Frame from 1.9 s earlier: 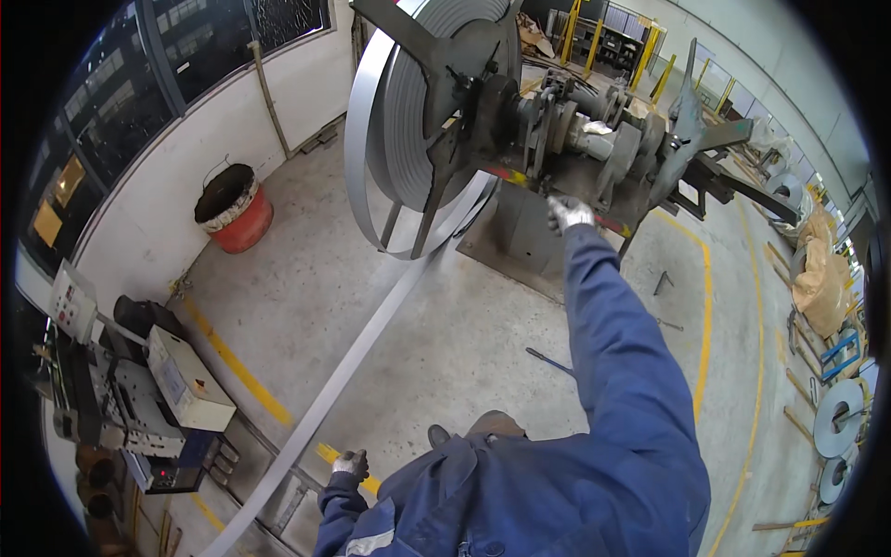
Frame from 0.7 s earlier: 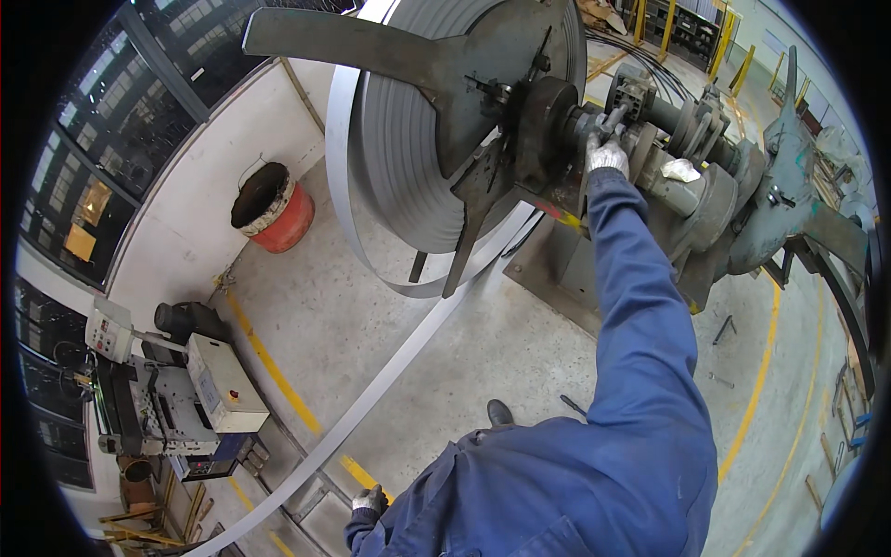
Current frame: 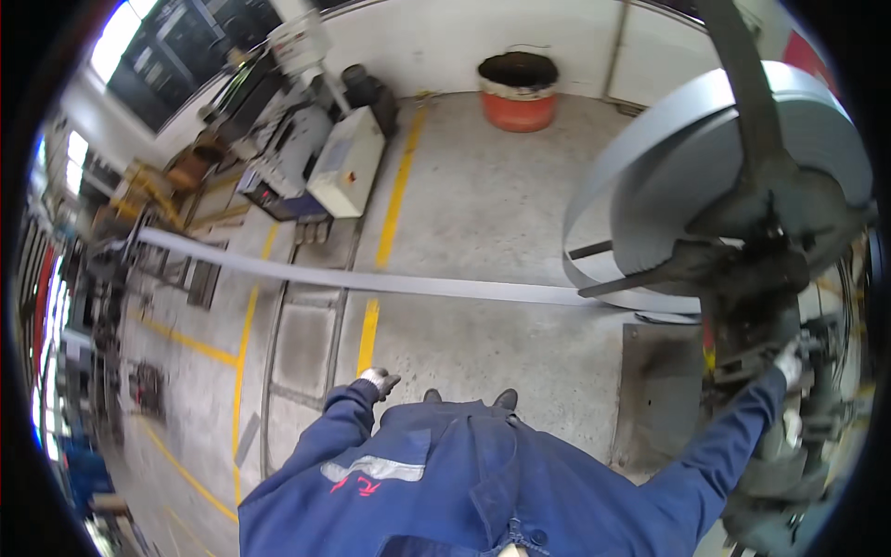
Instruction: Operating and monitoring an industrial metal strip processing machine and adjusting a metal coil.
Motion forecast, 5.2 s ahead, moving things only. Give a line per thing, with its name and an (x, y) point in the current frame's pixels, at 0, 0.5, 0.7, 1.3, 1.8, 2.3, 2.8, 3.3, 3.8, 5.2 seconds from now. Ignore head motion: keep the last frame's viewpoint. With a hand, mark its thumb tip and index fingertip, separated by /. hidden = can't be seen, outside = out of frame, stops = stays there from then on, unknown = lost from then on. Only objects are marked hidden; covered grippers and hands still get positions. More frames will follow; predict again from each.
metal decoiler brake handle: (803, 348) (800, 341) (802, 430) hidden hidden hidden hidden hidden hidden hidden
left hand: (399, 378)/(390, 387) (383, 399)/(377, 409) (369, 404)/(366, 412) (313, 498)/(320, 506) (319, 533)/(329, 538) (273, 540)/(285, 542) (224, 547)/(232, 550) (211, 555)/outside (189, 536)/(193, 539) (156, 525)/(159, 526)
right hand: (798, 323)/(803, 341) (799, 326)/(794, 355) (806, 397)/(805, 416) (407, 400)/(418, 399) (304, 403)/(314, 401) (219, 442)/(223, 440) (192, 467)/(197, 467) (191, 471)/(194, 472) (159, 487)/(163, 487) (139, 485)/(141, 484)

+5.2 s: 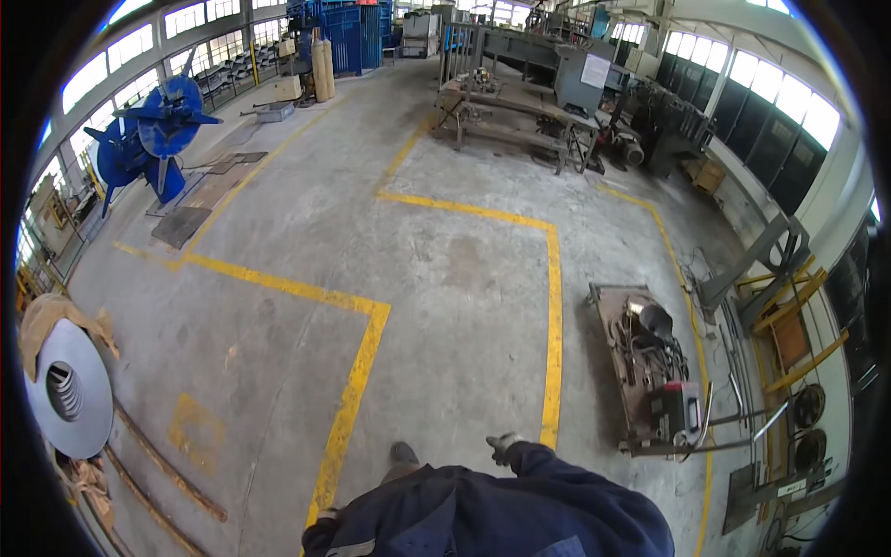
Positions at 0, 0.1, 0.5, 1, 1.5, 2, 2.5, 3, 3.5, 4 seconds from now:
left hand: (341, 502)/(341, 506) (333, 458)/(329, 461) (323, 302)/(318, 309) (319, 245)/(315, 254) (341, 157)/(338, 162) (327, 139)/(327, 142) (340, 121)/(337, 125) (352, 95)/(350, 97) (351, 92)/(350, 93) (364, 76)/(363, 77)
right hand: (487, 440)/(494, 456) (491, 421)/(493, 438) (462, 338)/(463, 347) (418, 200)/(420, 208) (417, 176)/(415, 182) (406, 134)/(405, 136) (398, 113)/(399, 117) (396, 104)/(398, 108) (394, 82)/(394, 84) (396, 80)/(395, 81)

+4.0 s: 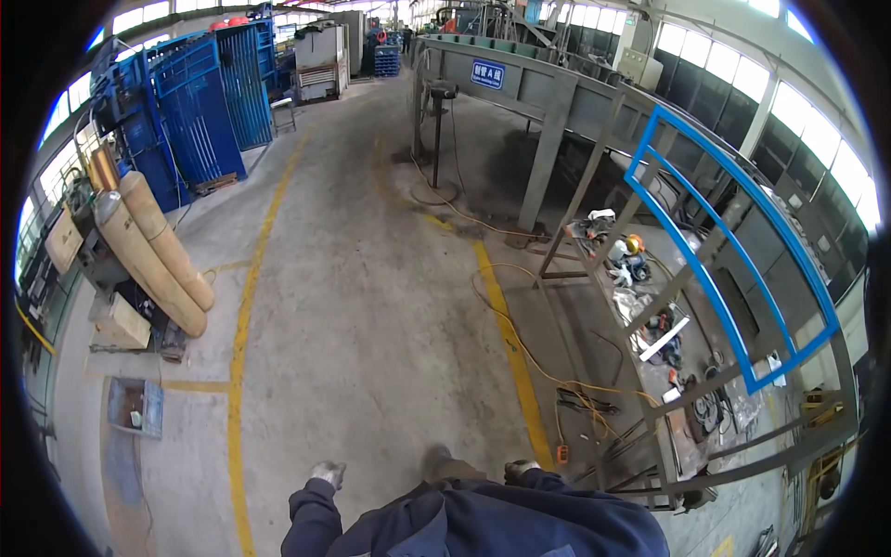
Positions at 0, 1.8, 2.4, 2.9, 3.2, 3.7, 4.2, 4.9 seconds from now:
left hand: (344, 466)/(342, 473) (493, 403)/(486, 398) (587, 475)/(588, 468) (555, 448)/(543, 444) (450, 448)/(438, 451) (370, 401)/(368, 407) (336, 297)/(338, 303) (314, 205)/(312, 210)
right hand: (504, 465)/(504, 471) (432, 539)/(424, 534) outside outside (602, 519)/(596, 522) (526, 372)/(527, 383) (464, 279)/(465, 285) (398, 181)/(399, 189)

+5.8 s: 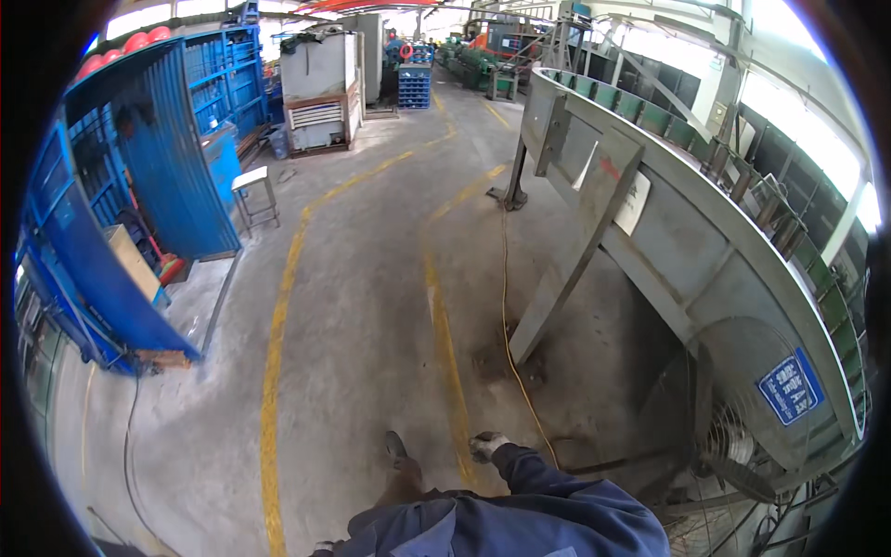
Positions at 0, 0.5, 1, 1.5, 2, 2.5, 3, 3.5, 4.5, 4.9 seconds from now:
left hand: (336, 532)/(338, 539) (337, 315)/(334, 320) (349, 251)/(348, 258) (371, 193)/(368, 196) (386, 145)/(383, 150) (398, 136)/(395, 139) (421, 112)/(419, 114) (420, 105)/(418, 108) (431, 92)/(430, 95) (436, 93)/(435, 95)
right hand: (472, 439)/(471, 442) (474, 358)/(475, 367) (458, 219)/(458, 225) (455, 191)/(454, 197) (458, 166)/(459, 170) (448, 136)/(448, 139) (460, 123)/(462, 126) (464, 103)/(464, 106) (468, 96)/(468, 96) (467, 90)/(467, 92)

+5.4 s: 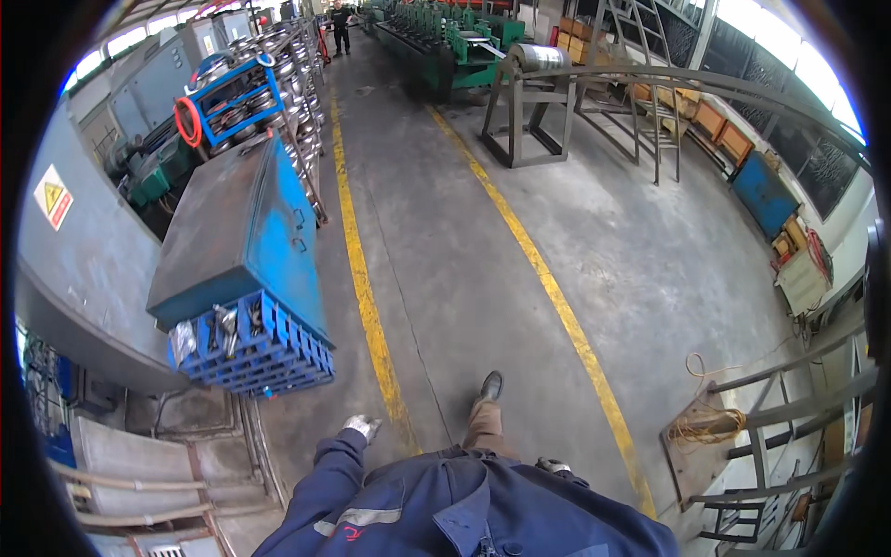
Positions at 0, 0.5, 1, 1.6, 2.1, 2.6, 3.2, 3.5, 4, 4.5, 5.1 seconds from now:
left hand: (378, 424)/(373, 432) (394, 311)/(388, 320) (400, 187)/(398, 193) (383, 146)/(382, 152) (363, 123)/(360, 128) (357, 94)/(355, 97) (353, 87)/(352, 89) (351, 74)/(350, 76) (350, 66)/(349, 68) (350, 66)/(350, 68) (351, 58)/(350, 59)
right hand: (541, 458)/(541, 462) (541, 265)/(543, 270) (512, 188)/(512, 195) (470, 121)/(470, 124) (437, 101)/(438, 105) (420, 92)/(420, 94) (407, 71)/(407, 72) (402, 67)/(402, 69) (396, 64)/(396, 65) (393, 57)/(394, 59) (388, 56)/(388, 57)

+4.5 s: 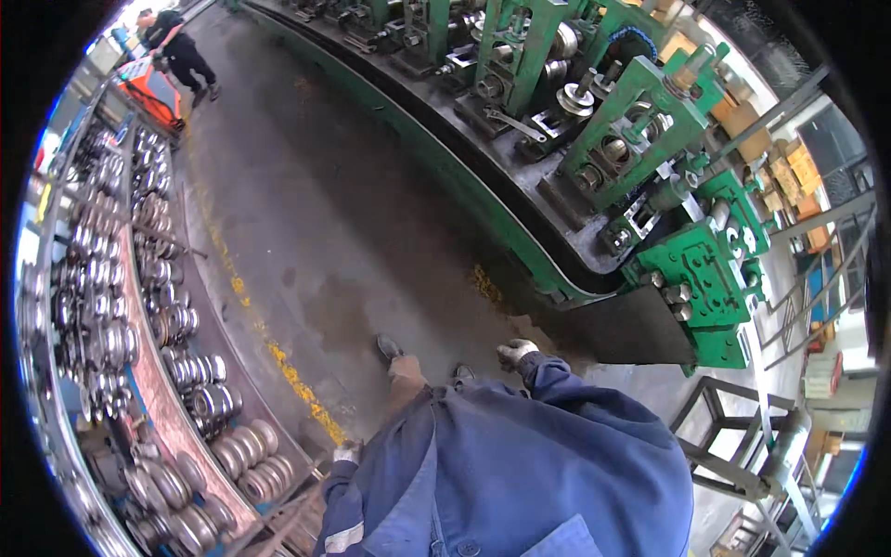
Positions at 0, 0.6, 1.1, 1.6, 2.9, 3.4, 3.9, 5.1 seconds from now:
left hand: (360, 447)/(359, 443) (293, 351)/(292, 352) (267, 318)/(269, 323) (253, 254)/(253, 255) (239, 128)/(236, 136) (250, 104)/(254, 102) (294, 59)/(294, 61) (256, 101)/(253, 108)
right hand: (501, 347)/(503, 353) (461, 327)/(466, 332) (410, 239)/(416, 245) (384, 171)/(398, 180) (351, 79)/(366, 87) (347, 106)/(360, 115) (324, 125)/(324, 135) (363, 93)/(368, 95)

